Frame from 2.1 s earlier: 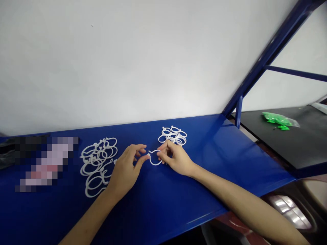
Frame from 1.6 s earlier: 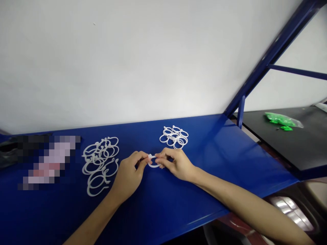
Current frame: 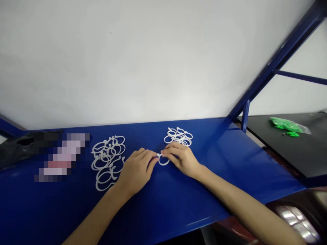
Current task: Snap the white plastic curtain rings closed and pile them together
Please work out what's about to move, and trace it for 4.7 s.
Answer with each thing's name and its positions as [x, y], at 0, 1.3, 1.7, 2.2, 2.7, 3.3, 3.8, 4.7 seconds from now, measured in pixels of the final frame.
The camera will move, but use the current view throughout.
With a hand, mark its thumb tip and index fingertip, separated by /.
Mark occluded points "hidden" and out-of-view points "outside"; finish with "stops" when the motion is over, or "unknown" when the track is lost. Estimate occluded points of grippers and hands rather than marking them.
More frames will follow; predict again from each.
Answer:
white plastic curtain ring: [117, 166] [149, 155] [156, 158] [156, 161] [179, 141] [191, 139] hidden hidden
white plastic curtain ring: [105, 176] hidden hidden hidden hidden hidden [155, 158] [158, 162]
left hand: [156, 158]/[155, 159] [149, 155]/[150, 153] [151, 153]/[153, 150] [152, 154]/[155, 155] [149, 154]/[148, 148] [142, 156]/[144, 152] [155, 158]/[157, 152] [155, 158]/[159, 157]
right hand: [165, 154]/[161, 155] [160, 163]/[155, 152] [162, 159]/[160, 154] [162, 162]/[159, 164] [176, 139]/[173, 139] [191, 135]/[191, 137] [162, 165]/[160, 150] [164, 163]/[159, 164]

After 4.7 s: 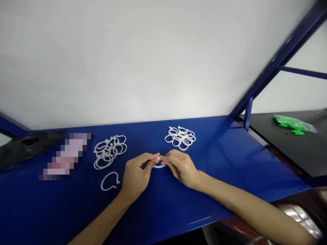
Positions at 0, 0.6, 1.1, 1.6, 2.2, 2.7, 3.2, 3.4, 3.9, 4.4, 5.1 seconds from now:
white plastic curtain ring: [159, 161] [169, 146] [186, 137] hidden hidden hidden hidden hidden hidden hidden hidden
white plastic curtain ring: [110, 181] [110, 181] [110, 181] [117, 177] [162, 157] [161, 162] [184, 138] [185, 136] hidden hidden hidden
left hand: [157, 157]/[161, 157] [150, 151]/[153, 143] [115, 169]/[128, 159] [120, 166]/[126, 161] [158, 155]/[157, 161] [155, 159]/[157, 167] [142, 148]/[138, 142] [129, 149]/[123, 149] [129, 148]/[127, 151] [161, 162]/[160, 166] [155, 156]/[156, 162]
right hand: [165, 162]/[161, 163] [170, 143]/[166, 142] [181, 131]/[180, 130] [174, 140]/[171, 137] [164, 156]/[162, 154] [165, 163]/[161, 162] [180, 134]/[177, 132] [180, 132]/[178, 130] [175, 140]/[171, 136] [161, 158]/[159, 151] [164, 160]/[162, 162]

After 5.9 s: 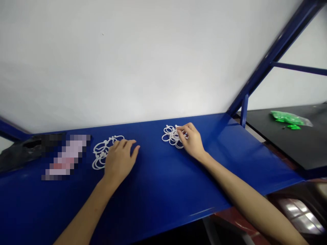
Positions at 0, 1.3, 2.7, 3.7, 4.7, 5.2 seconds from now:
white plastic curtain ring: hidden [156, 155] [156, 156] [186, 131] hidden hidden
white plastic curtain ring: [119, 139] [119, 139] [119, 139] [127, 145] [127, 143] [127, 143]
left hand: [138, 146]/[135, 142] [158, 158]/[156, 158] [154, 155]/[156, 157] [134, 147]/[130, 147] [149, 148]/[149, 152] [144, 148]/[147, 147]
right hand: [179, 130]/[176, 130] [163, 154]/[158, 147] [161, 155]/[158, 157] [185, 127]/[181, 126] [154, 166]/[160, 155] [163, 153]/[162, 151]

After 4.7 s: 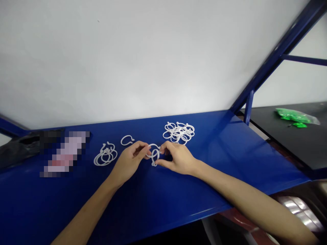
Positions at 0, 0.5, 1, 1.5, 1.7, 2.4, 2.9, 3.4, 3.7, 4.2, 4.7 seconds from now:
white plastic curtain ring: [156, 157] [161, 155] [156, 150] [156, 152] [157, 153] [157, 151] [160, 150] [160, 152] [170, 141] [189, 128] hidden
white plastic curtain ring: [153, 150] [149, 150] [140, 152] [129, 155] [125, 156] [129, 155] [131, 155] [141, 156] [139, 155] [145, 156] [152, 154]
left hand: [150, 146]/[150, 150] [145, 145]/[148, 144] [146, 144]/[150, 149] [150, 148]/[152, 148] [153, 150]/[154, 150] [150, 149]/[153, 148] [125, 149]/[137, 142] [138, 150]/[136, 152] [141, 149]/[141, 147] [145, 149]/[146, 150] [150, 148]/[150, 146]
right hand: [155, 164]/[161, 153] [164, 150]/[163, 148] [164, 154]/[158, 155] [162, 156]/[159, 146] [162, 154]/[161, 153] [162, 151]/[160, 151] [164, 148]/[161, 147] [164, 149]/[161, 145] [173, 136]/[171, 137] [188, 124]/[187, 125] [171, 138]/[169, 136]

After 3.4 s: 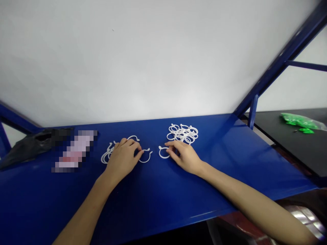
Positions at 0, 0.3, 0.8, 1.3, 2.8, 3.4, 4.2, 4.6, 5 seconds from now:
white plastic curtain ring: [165, 152] [174, 142] [193, 130] hidden hidden hidden hidden hidden hidden
white plastic curtain ring: [145, 156] [144, 155] [150, 156] [157, 154] [160, 158] [196, 138] [196, 145] stops
white plastic curtain ring: [133, 139] [133, 139] [133, 139] [133, 139] [133, 139] [134, 140] [156, 154] [161, 155] [161, 158]
left hand: [142, 150]/[140, 152] [146, 150]/[146, 148] [149, 150]/[150, 151] [154, 149]/[154, 147] [159, 153]/[163, 154] [136, 146]/[140, 139] [157, 151]/[158, 149] [160, 151]/[160, 150] [159, 155]/[163, 154]
right hand: [168, 151]/[165, 146] [177, 138]/[175, 139] [192, 126]/[191, 128] [175, 140]/[173, 137] [166, 159]/[163, 161] [194, 134]/[194, 132] [164, 158]/[163, 145] [166, 157]/[161, 153] [166, 160]/[162, 157]

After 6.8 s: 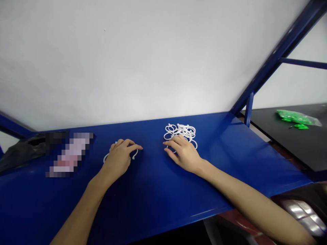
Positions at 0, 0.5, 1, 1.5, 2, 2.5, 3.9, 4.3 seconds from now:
white plastic curtain ring: [132, 152] [147, 152] [156, 155] [158, 158] [168, 144] [189, 132] hidden hidden
white plastic curtain ring: hidden hidden [112, 158] [112, 158] [112, 158] hidden [151, 152] [145, 150]
white plastic curtain ring: hidden hidden [116, 147] [116, 147] [116, 147] [121, 148] [160, 151] [164, 146]
left hand: [127, 152]/[142, 149] [141, 148]/[139, 152] [156, 152]/[157, 157] [156, 155]/[159, 162] [140, 143]/[142, 142] [120, 143]/[119, 142] [149, 155]/[155, 148] [148, 153]/[149, 147]
right hand: [166, 149]/[163, 145] [163, 153]/[162, 149] [162, 155]/[159, 153] [164, 159]/[161, 160] [170, 142]/[167, 141] [185, 128]/[183, 127] [162, 155]/[161, 153] [165, 148]/[166, 147]

